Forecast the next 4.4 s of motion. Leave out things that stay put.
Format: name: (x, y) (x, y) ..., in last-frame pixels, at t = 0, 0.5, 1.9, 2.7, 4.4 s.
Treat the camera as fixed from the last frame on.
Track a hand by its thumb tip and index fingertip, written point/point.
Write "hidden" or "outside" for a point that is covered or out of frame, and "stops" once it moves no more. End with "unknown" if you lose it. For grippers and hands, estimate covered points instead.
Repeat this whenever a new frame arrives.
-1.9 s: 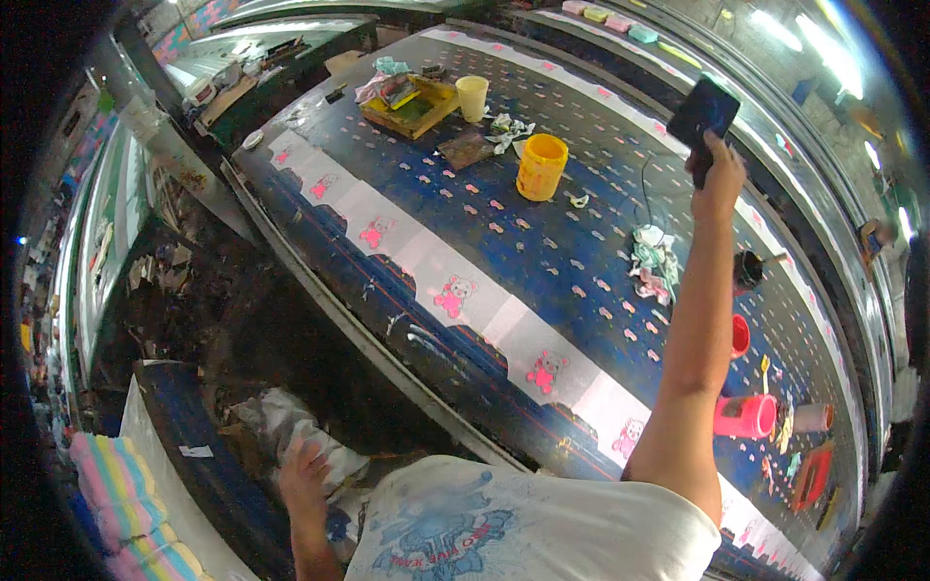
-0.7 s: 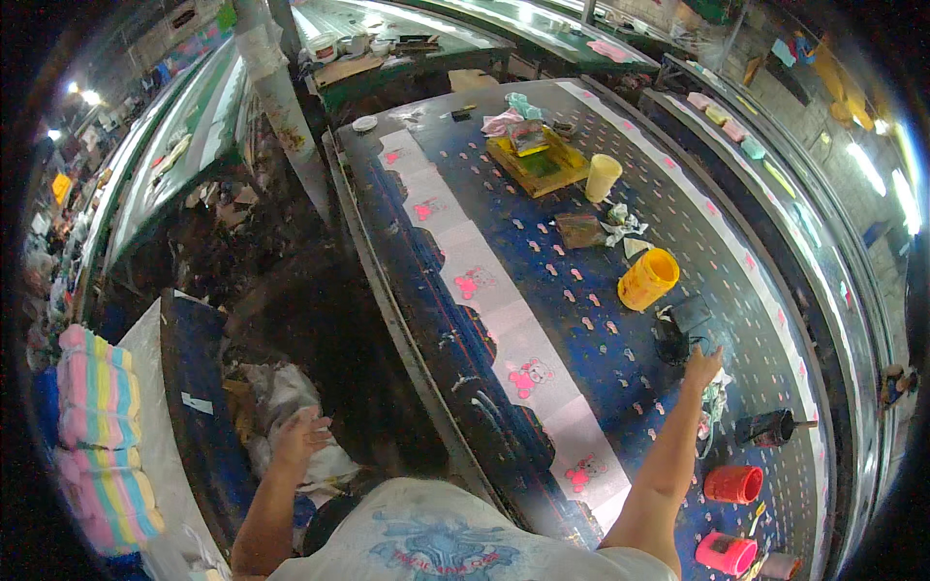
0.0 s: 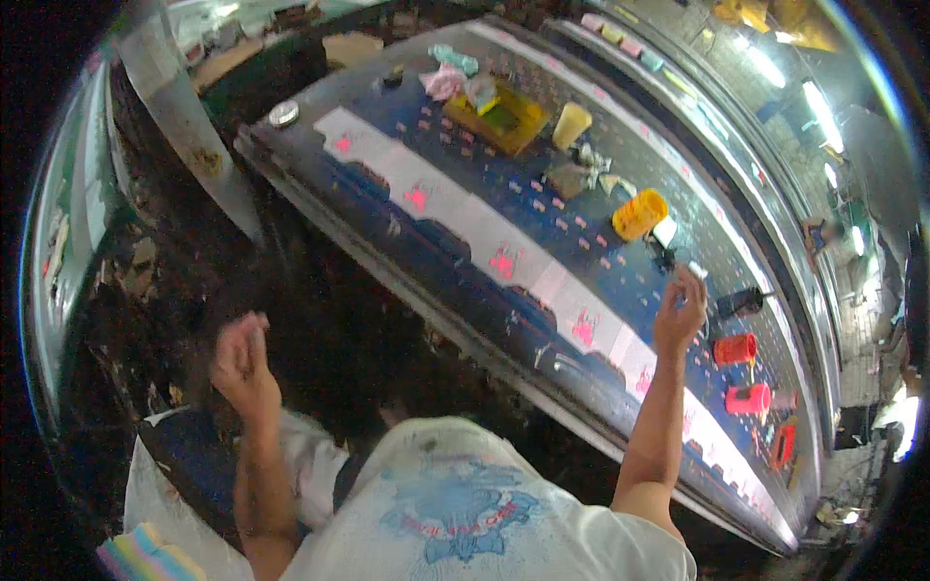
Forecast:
left hand: (254, 329)/(251, 317) (165, 221)/(183, 133) (197, 143)/(199, 132) (269, 141)/(271, 136) (347, 573)/(340, 541)
right hand: (674, 284)/(678, 267) (696, 228)/(703, 199) (197, 52)/(198, 33) (391, 185)/(393, 179) (387, 448)/(391, 439)

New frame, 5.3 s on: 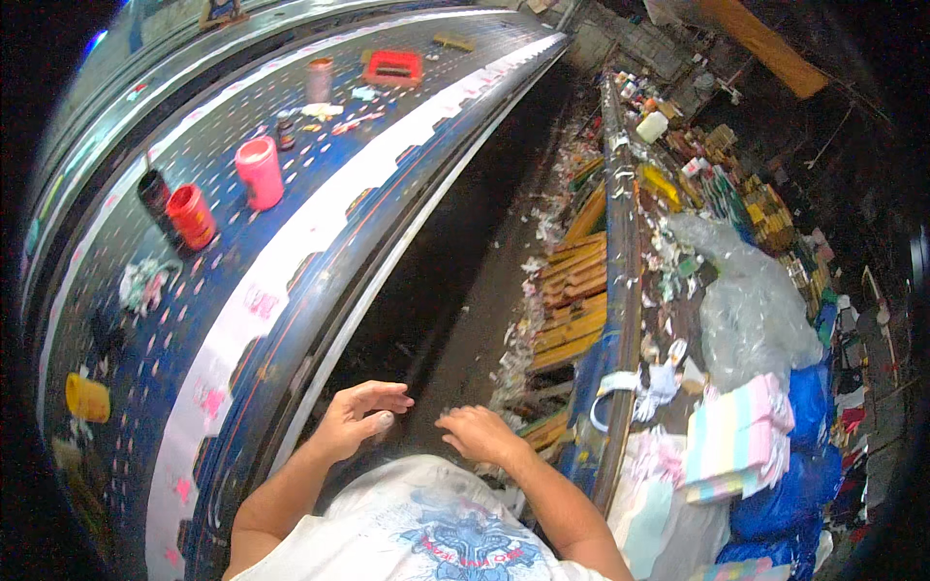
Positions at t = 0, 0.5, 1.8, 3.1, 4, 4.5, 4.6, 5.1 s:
wooden printing screen with teddy bear stencil: (453, 42) (453, 42) (453, 42) (454, 36) (534, 48) (547, 43) (547, 44) (547, 54)
left hand: (392, 419)/(403, 389) (568, 267)/(573, 257) (565, 94)/(563, 90) (461, 38)/(455, 44) (538, 53)/(528, 54) (552, 46)/(540, 43) (548, 43)/(540, 43) (538, 53)/(541, 55)
right hand: (448, 438)/(443, 424) (555, 304)/(549, 295) (578, 129)/(574, 127) (553, 90)/(547, 90) (552, 46)/(545, 46) (565, 47)/(559, 43) (566, 48)/(559, 44) (561, 54)/(559, 47)

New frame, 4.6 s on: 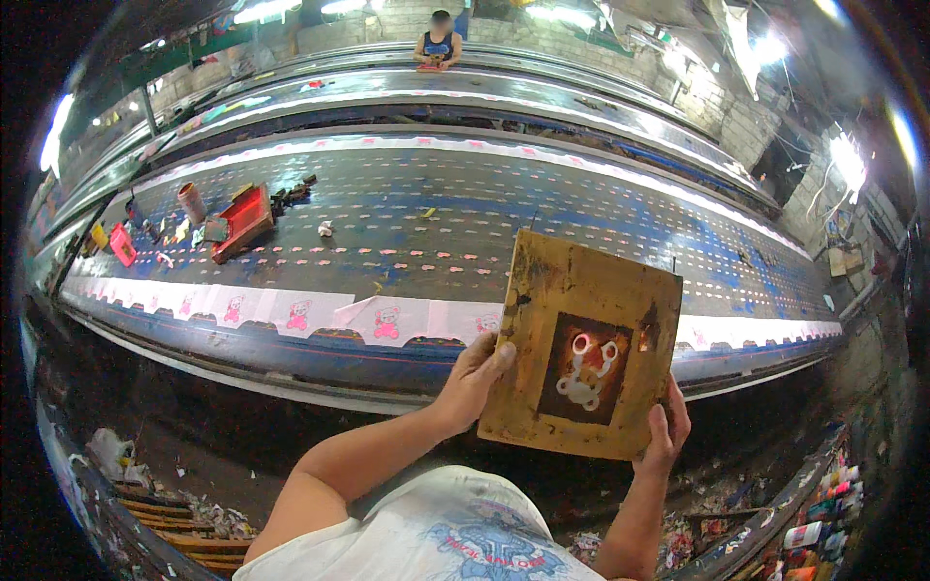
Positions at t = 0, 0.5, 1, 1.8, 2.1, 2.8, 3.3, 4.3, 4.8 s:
wooden printing screen with teddy bear stencil: (581, 349) (496, 384) (337, 342) (263, 381) (318, 382) (347, 406) (256, 423) (87, 443) (75, 386)
left hand: (508, 344)/(523, 329) (456, 357)/(501, 371) (328, 334)/(368, 335) (244, 383)/(273, 376) (278, 379)/(309, 375) (308, 425)/(315, 418) (246, 448)/(248, 432) (129, 510)/(121, 507) (83, 451)/(82, 452)
right hand: (657, 407)/(665, 374) (589, 420)/(625, 387) (578, 413)/(610, 389) (393, 375)/(388, 346) (433, 383)/(432, 353) (447, 413)/(443, 388) (384, 389)/(374, 384) (194, 425)/(200, 421) (157, 316)/(150, 302)

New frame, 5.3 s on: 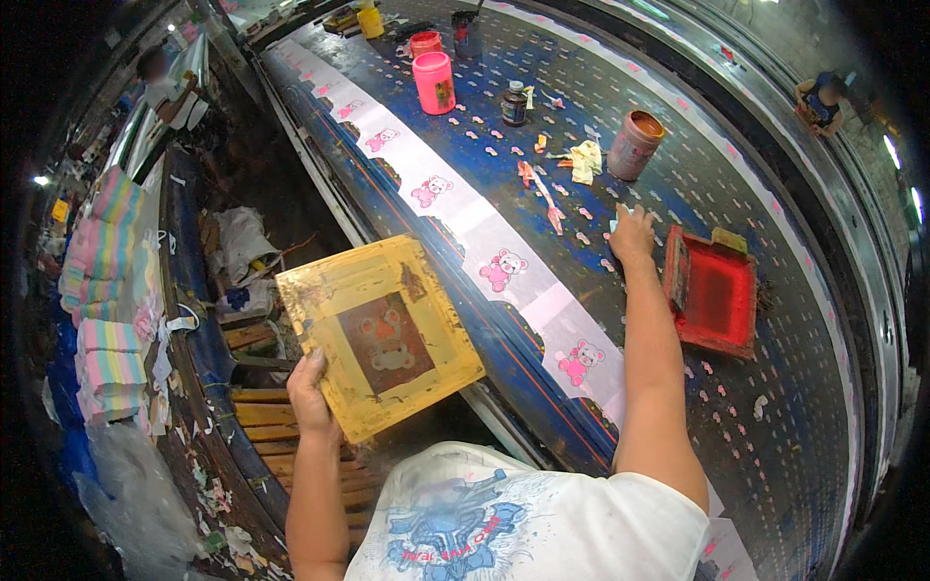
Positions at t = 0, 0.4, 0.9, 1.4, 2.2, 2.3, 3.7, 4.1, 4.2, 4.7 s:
wooden printing screen with teddy bear stencil: (381, 337) (393, 313) (402, 309) (403, 311) (397, 312) (400, 312) (366, 293) (330, 282) (295, 300) (212, 222)
small light teal rag: (618, 221) (508, 256) hidden hidden hidden hidden (485, 354) hidden hidden hidden
thin ink-stained stick: hidden hidden hidden hidden hidden hidden hidden hidden (296, 230) (236, 152)
left hand: (316, 351)/(331, 339) (337, 314)/(353, 311) (336, 303)/(364, 305) (341, 304)/(366, 308) (338, 305)/(363, 308) (339, 303)/(363, 306) (318, 293)/(324, 284) (240, 315)/(218, 281) (224, 331)/(224, 334) (157, 316)/(145, 275)
right hand: (622, 221)/(625, 208) (525, 249)/(511, 235) (344, 371)/(349, 313) (321, 316)/(333, 264) (408, 377)/(403, 316) (402, 321)/(407, 263) (497, 355)/(492, 331) (449, 258)/(408, 259) (427, 241)/(390, 245) (281, 248)/(294, 173)

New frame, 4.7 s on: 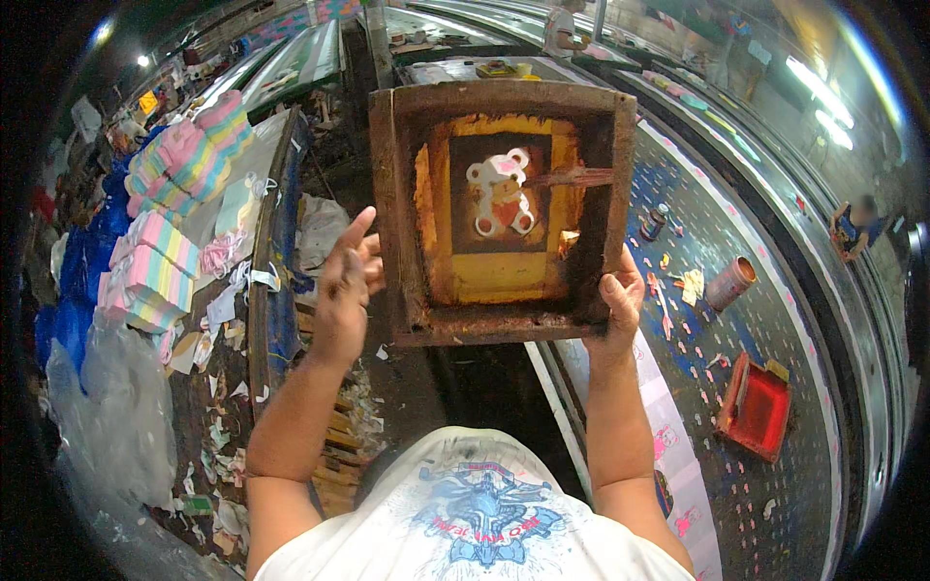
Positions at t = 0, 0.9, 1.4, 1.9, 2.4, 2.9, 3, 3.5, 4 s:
wooden printing screen with teddy bear stencil: (501, 214) (446, 168) (296, 204) (291, 243) (406, 251) (477, 257) (471, 260) (387, 241) (356, 241)
small light teal rag: hidden hidden (509, 144) hidden hidden hidden hidden (505, 342) (475, 351)
thin ink-stained stick: (570, 179) (557, 124) (582, 85) hidden hidden hidden hidden hidden hidden
left hand: (377, 259)/(365, 208) (367, 249)/(337, 211) (255, 283)/(247, 269) (246, 324)/(237, 303) (339, 301)/(329, 272) (360, 280)/(376, 266) (360, 281)/(379, 264) (305, 277)/(315, 257) (302, 287)/(283, 258)
right hand: (607, 277)/(594, 223) (576, 134)/(576, 121) (554, 80)/(531, 95) (412, 243)/(402, 254) (523, 261)/(500, 264) (556, 279)/(527, 269) (570, 277)/(538, 262) (518, 302)/(496, 292) (482, 343)/(477, 337)

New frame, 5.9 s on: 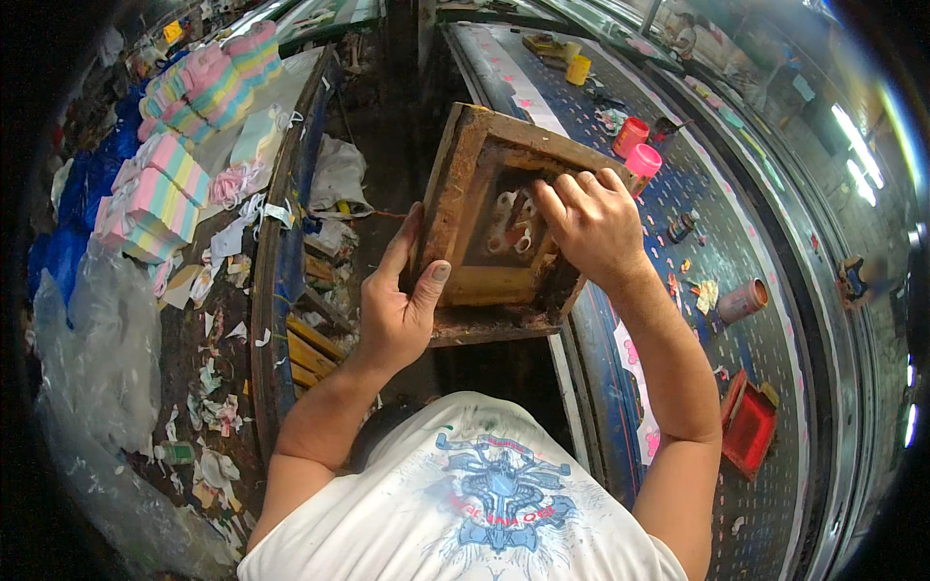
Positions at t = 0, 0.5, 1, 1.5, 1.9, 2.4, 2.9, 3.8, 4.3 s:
wooden printing screen with teddy bear stencil: (516, 229) (507, 211) (385, 185) (396, 207) (437, 214) (556, 297) (605, 325) outside hidden
small light teal rag: hidden hidden (523, 315) (624, 318) (650, 414) (612, 440) (583, 409) (513, 334) (573, 364)
left hand: (444, 263)/(418, 207) (435, 244)/(408, 188) (324, 216)/(305, 186) (319, 229)/(314, 219) (351, 225)/(339, 213) (474, 259)/(482, 257) (524, 278)/(544, 280) (174, 4)/outside unknown
right hand: (550, 206)/(536, 183) (542, 207)/(536, 194) (527, 322)/(524, 295) (636, 310)/(637, 303) (664, 413)/(660, 398) (612, 451)/(614, 442) (645, 355)/(641, 321) (519, 335)/(516, 299) (580, 364)/(584, 339)

